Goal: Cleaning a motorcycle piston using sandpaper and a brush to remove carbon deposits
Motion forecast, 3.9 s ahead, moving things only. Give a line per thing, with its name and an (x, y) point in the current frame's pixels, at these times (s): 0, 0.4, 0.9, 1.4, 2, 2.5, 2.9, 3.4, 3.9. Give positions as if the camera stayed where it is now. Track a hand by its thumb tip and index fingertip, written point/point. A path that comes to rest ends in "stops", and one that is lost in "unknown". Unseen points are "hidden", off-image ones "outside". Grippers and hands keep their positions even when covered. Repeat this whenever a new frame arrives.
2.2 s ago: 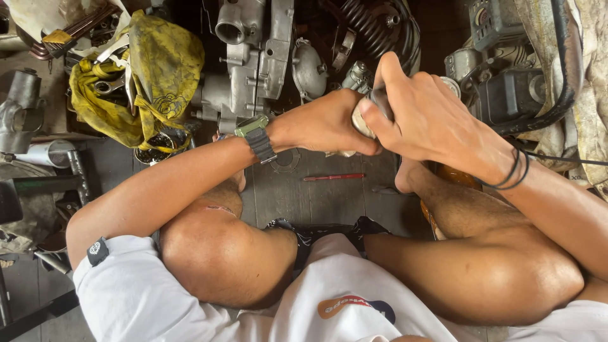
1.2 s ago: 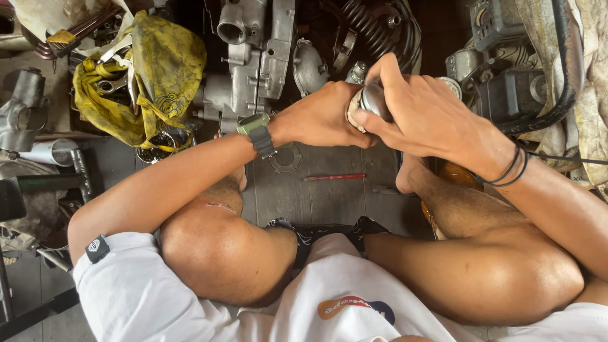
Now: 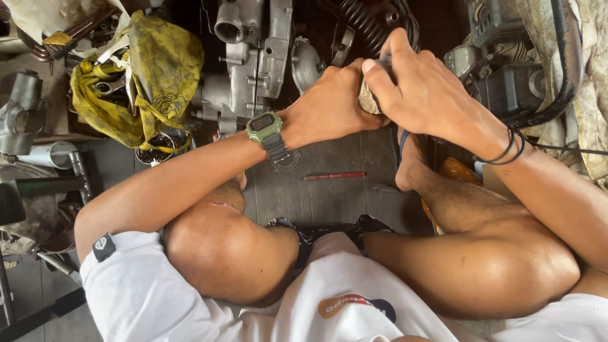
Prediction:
silver motorcycle piston: (382, 76) (381, 100) (392, 74) (437, 86) (401, 102) (395, 103) (372, 88) (350, 83) (357, 106)
crumpled beige sandpaper: (367, 98) (357, 111) (359, 92) (342, 105) (311, 149) stops
left hand: (380, 120)/(370, 91) (369, 145)/(368, 134) (368, 120)/(361, 76) (317, 70)/(376, 76) (293, 32)/(382, 54) (339, 51)/(375, 61) (376, 133)/(378, 68) (368, 115)/(359, 69) (366, 130)/(368, 91)
right hand: (374, 68)/(394, 66) (372, 108)/(383, 68) (408, 40)/(421, 41) (485, 66)/(442, 42) (419, 94)/(419, 52) (398, 102)/(408, 54) unknown

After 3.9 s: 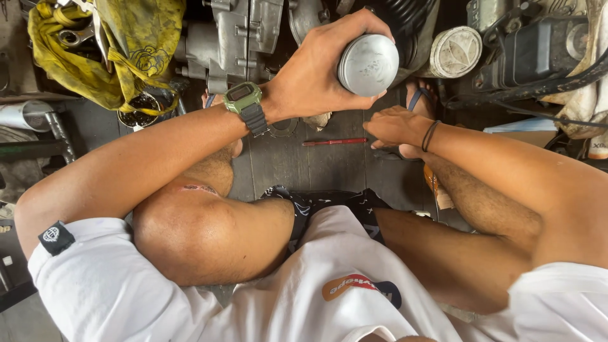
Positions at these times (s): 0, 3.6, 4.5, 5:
silver motorcycle piston: (369, 65) (372, 106) (380, 104) (378, 104)
red toothbrush: (335, 142) hidden (445, 67) (427, 87)
small dark grey sandpaper strip: (386, 155) hidden (526, 28) (492, 47)
left hand: (377, 95)/(384, 46) (380, 134)/(391, 84) (384, 133)/(406, 81) (386, 128)/(400, 81)

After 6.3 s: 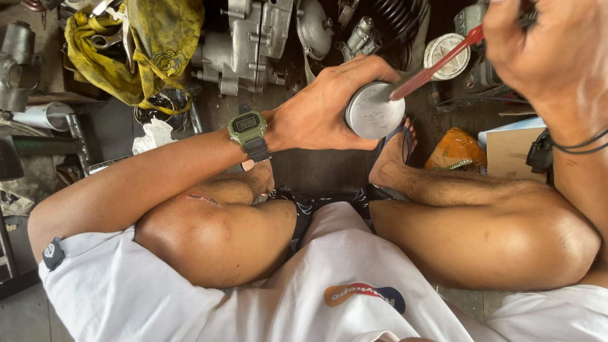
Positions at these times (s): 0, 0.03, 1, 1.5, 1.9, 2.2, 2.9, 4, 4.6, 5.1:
silver motorcycle piston: (374, 110) (374, 111) (345, 82) (352, 91) (354, 97) (354, 98) (353, 94) (353, 96) stops
red toothbrush: (443, 66) (443, 66) (403, 75) (407, 75) (400, 107) (400, 93) (386, 97) (389, 83) (381, 93) (381, 96)
left hand: (383, 135)/(397, 87) (382, 137)/(397, 88) (359, 112)/(358, 62) (363, 118)/(367, 70) (363, 124)/(370, 77) (363, 128)/(373, 78) (363, 125)/(368, 75) (358, 128)/(368, 73) stops

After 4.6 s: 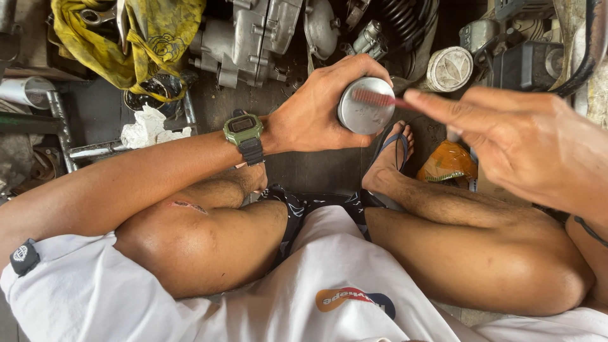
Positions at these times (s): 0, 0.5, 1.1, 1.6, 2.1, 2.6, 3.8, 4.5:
red toothbrush: (395, 102) (395, 104) (395, 113) (392, 122) (394, 115) (396, 112) (419, 82) (398, 103)
right hand: (478, 133)/(418, 92) (481, 136)/(417, 95) (484, 142)/(418, 104) (474, 143)/(414, 102) (481, 136)/(436, 110) (478, 142)/(423, 103) (494, 128)/(433, 83) (475, 133)/(415, 93)

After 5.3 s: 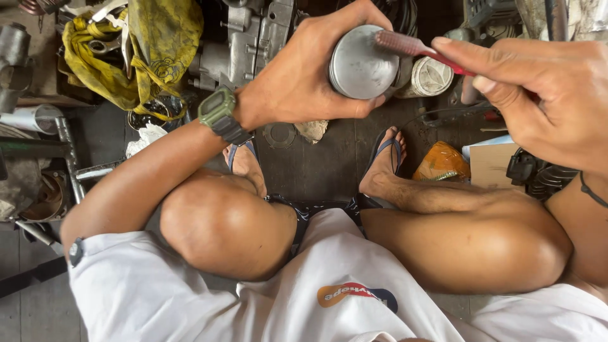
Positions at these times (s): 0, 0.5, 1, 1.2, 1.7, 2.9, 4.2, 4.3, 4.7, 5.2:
silver motorcycle piston: (364, 63) (366, 55) (365, 117) (380, 123) (345, 102) (349, 110) (357, 119) stops
red toothbrush: (432, 54) (470, 70) (519, 91) (543, 101) (400, 100) (385, 131) (404, 135) (386, 153) (397, 143) (385, 152)
left hand: (373, 104)/(385, 44) (390, 103)/(388, 14) (389, 153)/(388, 87) (395, 158)/(402, 93) (363, 121)/(352, 76) (365, 126)/(356, 79) (368, 133)/(369, 92) (375, 136)/(369, 93) (367, 134)/(369, 94) (376, 139)/(368, 95)
right hand: (476, 76)/(440, 54) outside/(604, 71) unknown

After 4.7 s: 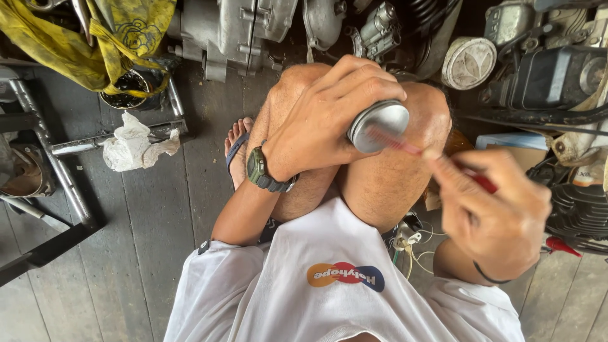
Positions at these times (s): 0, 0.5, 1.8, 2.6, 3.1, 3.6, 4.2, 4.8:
silver motorcycle piston: (379, 126) (377, 128) (378, 125) (374, 121) (367, 114) stops
red toothbrush: (420, 152) (404, 161) (407, 151) (412, 138) (409, 136) (411, 140) (388, 153) (404, 146)
left hand: (386, 140)/(399, 99) (399, 150)/(398, 101) (391, 151)/(399, 98) (388, 139)/(395, 94) (383, 137)/(386, 82) (383, 137)/(384, 81) stops
right hand: (443, 167)/(429, 150) (433, 166)/(421, 156) (419, 164)/(410, 154) (422, 156)/(418, 144) (415, 157)/(414, 145) (416, 156)/(415, 144) (405, 159)/(401, 147) (408, 160)/(407, 148)

